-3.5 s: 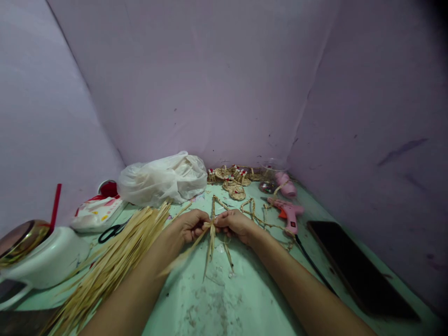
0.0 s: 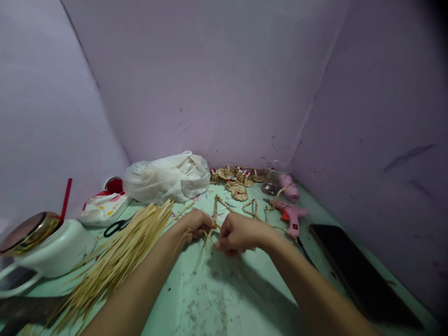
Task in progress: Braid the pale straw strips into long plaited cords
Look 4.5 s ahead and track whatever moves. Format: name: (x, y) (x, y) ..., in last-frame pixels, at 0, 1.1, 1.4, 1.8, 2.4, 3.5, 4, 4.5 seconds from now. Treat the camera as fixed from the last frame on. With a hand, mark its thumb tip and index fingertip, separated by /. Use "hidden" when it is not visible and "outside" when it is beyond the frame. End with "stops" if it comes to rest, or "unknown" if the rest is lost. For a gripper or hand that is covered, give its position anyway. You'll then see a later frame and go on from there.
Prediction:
left hand: (215, 227)/(211, 226) (213, 230)/(212, 230) (207, 231)/(208, 234) (225, 246)/(225, 238) (216, 229)/(219, 232) (215, 227)/(208, 228) (213, 231)/(211, 233) (166, 216)/(165, 215)
right hand: (220, 248)/(226, 253) (219, 229)/(218, 231) (218, 228)/(218, 231) (221, 229)/(221, 228) (218, 231)/(218, 230) (224, 228)/(224, 230) (219, 230)/(219, 231) (216, 230)/(217, 232)

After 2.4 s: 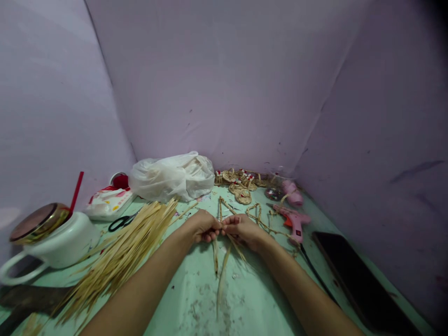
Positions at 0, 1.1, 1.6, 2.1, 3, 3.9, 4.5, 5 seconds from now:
pale straw strip: hidden hidden hidden (155, 238) (185, 248) (194, 257) (228, 268) (242, 269)
left hand: (220, 230)/(223, 233) (219, 228)/(213, 228) (217, 232)/(215, 234) (171, 214)/(171, 213) (201, 238)/(202, 239) (216, 231)/(216, 234) (219, 230)/(218, 228) (219, 234)/(218, 236)

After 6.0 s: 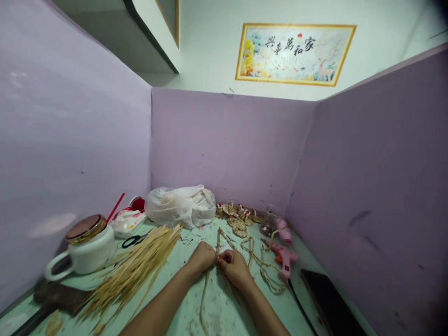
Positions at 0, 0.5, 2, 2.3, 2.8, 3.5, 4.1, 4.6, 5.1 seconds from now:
right hand: (219, 262)/(219, 265) (219, 261)/(220, 266) (224, 265)/(222, 270) (219, 266)/(218, 270) (224, 251)/(222, 254) (220, 261)/(219, 266) (221, 261)/(220, 263) (223, 258)/(224, 262) (222, 264)/(220, 267)

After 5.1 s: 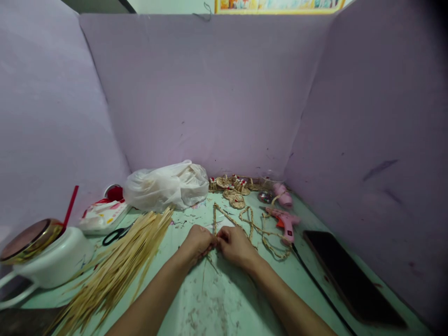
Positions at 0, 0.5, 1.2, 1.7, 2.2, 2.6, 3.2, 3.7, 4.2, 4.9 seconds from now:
right hand: (220, 241)/(217, 244) (218, 249)/(217, 255) (215, 242)/(215, 247) (218, 244)/(220, 247) (219, 243)/(217, 244) (216, 242)/(219, 244) (221, 244)/(217, 246) (221, 250)/(221, 252) (225, 234)/(224, 239) (219, 246)/(218, 246)

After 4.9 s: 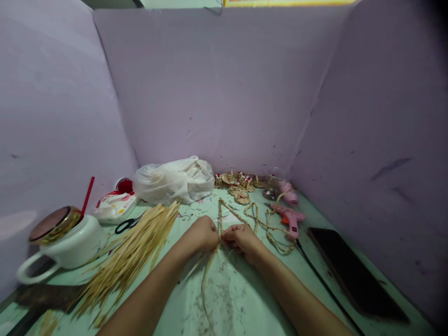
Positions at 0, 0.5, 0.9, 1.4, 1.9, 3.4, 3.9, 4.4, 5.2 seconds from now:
plaited straw cord with loose ends: (220, 231) (221, 230) (220, 231) (221, 231) (221, 232) hidden hidden (217, 222) (221, 230)
pale straw strip: hidden hidden hidden hidden hidden (160, 241) (156, 242) (192, 220) (256, 281)
left hand: (217, 243)/(216, 246) (217, 231)/(219, 236) (220, 242)/(219, 245) (222, 240)/(223, 240) (222, 242)/(220, 240) unknown
right hand: (225, 238)/(224, 238) (225, 238)/(225, 241) (226, 243)/(223, 244) (233, 243)/(230, 247) (253, 229)/(252, 233) (170, 216)/(170, 217) (163, 214)/(165, 216) (189, 188)/(187, 190) (232, 240)/(229, 242)

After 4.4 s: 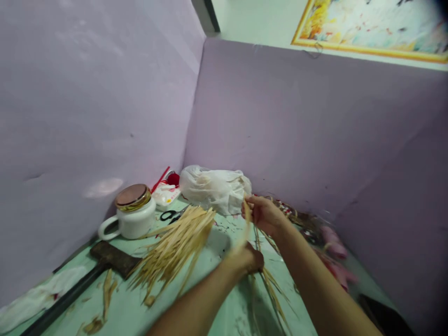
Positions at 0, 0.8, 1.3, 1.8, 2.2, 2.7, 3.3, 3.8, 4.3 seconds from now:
plaited straw cord with loose ends: (258, 244) (266, 255) (266, 254) (266, 254) (267, 253) (266, 253) (265, 253) stops
pale straw strip: (244, 234) (303, 329) (306, 327) (300, 328) (267, 317) (264, 320) (259, 320) (260, 323) outside
right hand: (246, 201)/(244, 203) (276, 270)/(272, 272) (271, 266)/(273, 268) (269, 266)/(275, 270) (268, 260)/(275, 263) (267, 263)/(272, 269) (268, 266)/(269, 270) (271, 269)/(269, 267) (272, 268)/(272, 268)

